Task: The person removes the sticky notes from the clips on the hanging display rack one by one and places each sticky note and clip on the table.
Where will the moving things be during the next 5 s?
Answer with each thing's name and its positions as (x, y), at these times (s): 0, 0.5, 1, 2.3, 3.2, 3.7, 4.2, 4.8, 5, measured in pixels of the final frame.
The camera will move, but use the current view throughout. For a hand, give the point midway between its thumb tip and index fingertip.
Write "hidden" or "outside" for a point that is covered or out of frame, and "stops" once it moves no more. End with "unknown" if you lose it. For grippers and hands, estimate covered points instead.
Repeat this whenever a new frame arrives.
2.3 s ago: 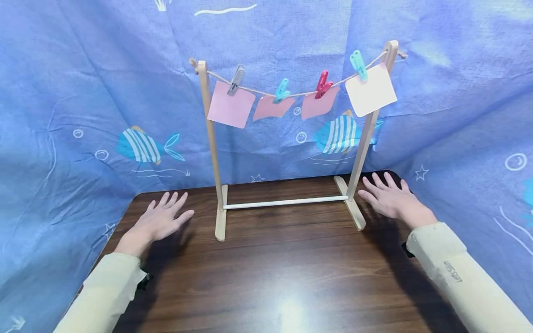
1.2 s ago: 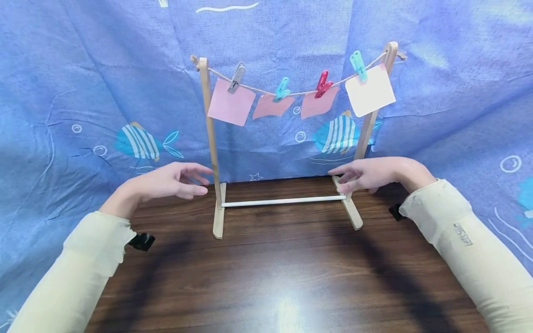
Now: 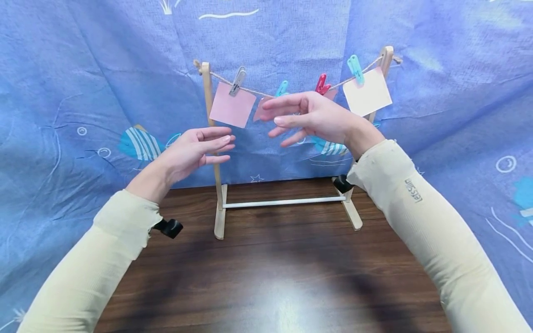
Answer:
pink sticky note: (232, 105) (232, 105) (231, 107) (227, 106) (224, 106) (224, 104) (226, 106) (227, 114) (228, 121)
gray clothespin: (238, 81) (238, 81) (238, 81) (237, 84) (237, 85) (237, 85) (243, 77) (265, 78) (279, 92)
left hand: (228, 134) (230, 126) (230, 124) (225, 120) (220, 120) (220, 119) (221, 119) (222, 125) (223, 132)
right hand: (269, 112) (257, 85) (247, 80) (238, 68) (238, 77) (242, 72) (251, 65) (274, 70) (289, 86)

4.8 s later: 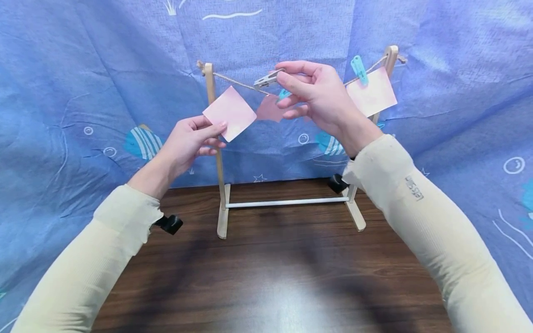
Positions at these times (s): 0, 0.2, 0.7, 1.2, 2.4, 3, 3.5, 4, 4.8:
pink sticky note: (230, 114) (231, 121) (246, 158) (245, 178) (244, 218) (241, 221) (243, 221) (246, 226) (246, 226)
gray clothespin: (268, 79) (282, 93) (317, 148) (327, 172) (337, 207) (338, 212) (338, 214) stops
left hand: (225, 125) (226, 132) (236, 165) (237, 185) (235, 217) (234, 218) (232, 217) (229, 217) (234, 223)
right hand: (277, 71) (292, 86) (327, 146) (336, 172) (346, 207) (346, 212) stops

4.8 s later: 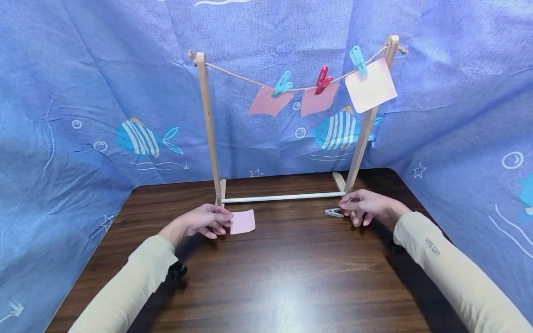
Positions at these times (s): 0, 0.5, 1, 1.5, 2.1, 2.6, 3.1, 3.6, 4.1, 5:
left hand: (230, 219) (235, 199) (242, 183) (247, 159) (251, 128) (253, 106) (257, 105) (265, 102) (267, 113) (266, 123)
right hand: (343, 207) (336, 197) (328, 183) (316, 167) (306, 135) (305, 100) (302, 85) (288, 78) (283, 76) (277, 87)

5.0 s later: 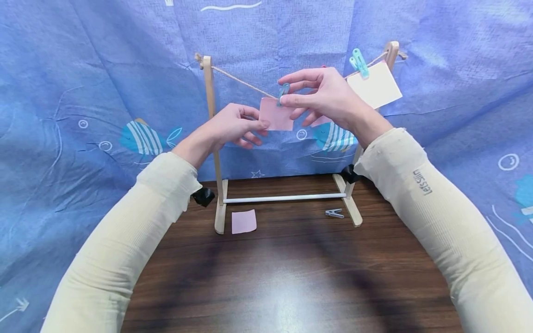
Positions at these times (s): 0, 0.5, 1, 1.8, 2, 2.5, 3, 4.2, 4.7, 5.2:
pink sticky note: (277, 114) (275, 113) (277, 112) (278, 114) (276, 120) (275, 144) (271, 169) (238, 204) (246, 202) (260, 208)
light blue clothespin: (283, 93) (286, 94) (285, 93) (301, 83) (305, 92) (315, 131) (323, 162) (330, 193) (324, 194) (318, 197)
left hand: (269, 124) (266, 123) (266, 122) (265, 124) (264, 129) (259, 152) (255, 172) (220, 204) (229, 203) (247, 203)
right hand: (281, 89) (289, 89) (292, 84) (313, 70) (316, 81) (328, 125) (333, 158) (340, 190) (333, 193) (325, 195)

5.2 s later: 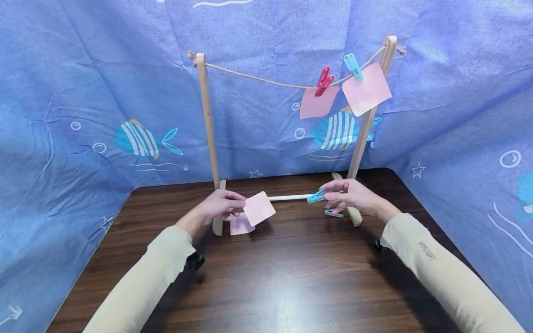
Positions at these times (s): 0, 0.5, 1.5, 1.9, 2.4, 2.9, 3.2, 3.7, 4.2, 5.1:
pink sticky note: (258, 209) (270, 217) stops
light blue clothespin: (316, 197) (311, 208) (310, 211) stops
left hand: (245, 204) (260, 209) (258, 208) (259, 207) (258, 206) (259, 204) (263, 200) (273, 178) (284, 137) (303, 105)
right hand: (324, 195) (316, 205) (315, 210) (315, 209) (316, 208) (316, 209) (317, 202) (318, 177) (320, 143) (339, 78)

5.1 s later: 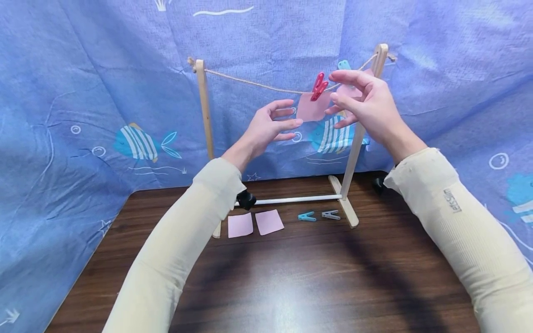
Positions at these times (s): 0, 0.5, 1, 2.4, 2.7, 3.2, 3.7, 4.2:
red clothespin: (319, 87) (319, 86) (322, 86) (326, 96) (326, 96) (326, 96) (327, 94) (332, 86)
left hand: (299, 110) (309, 106) (307, 107) (302, 115) stops
right hand: (333, 84) (325, 79) (321, 79) (331, 96) (332, 96) (333, 95) (336, 89) (345, 79)

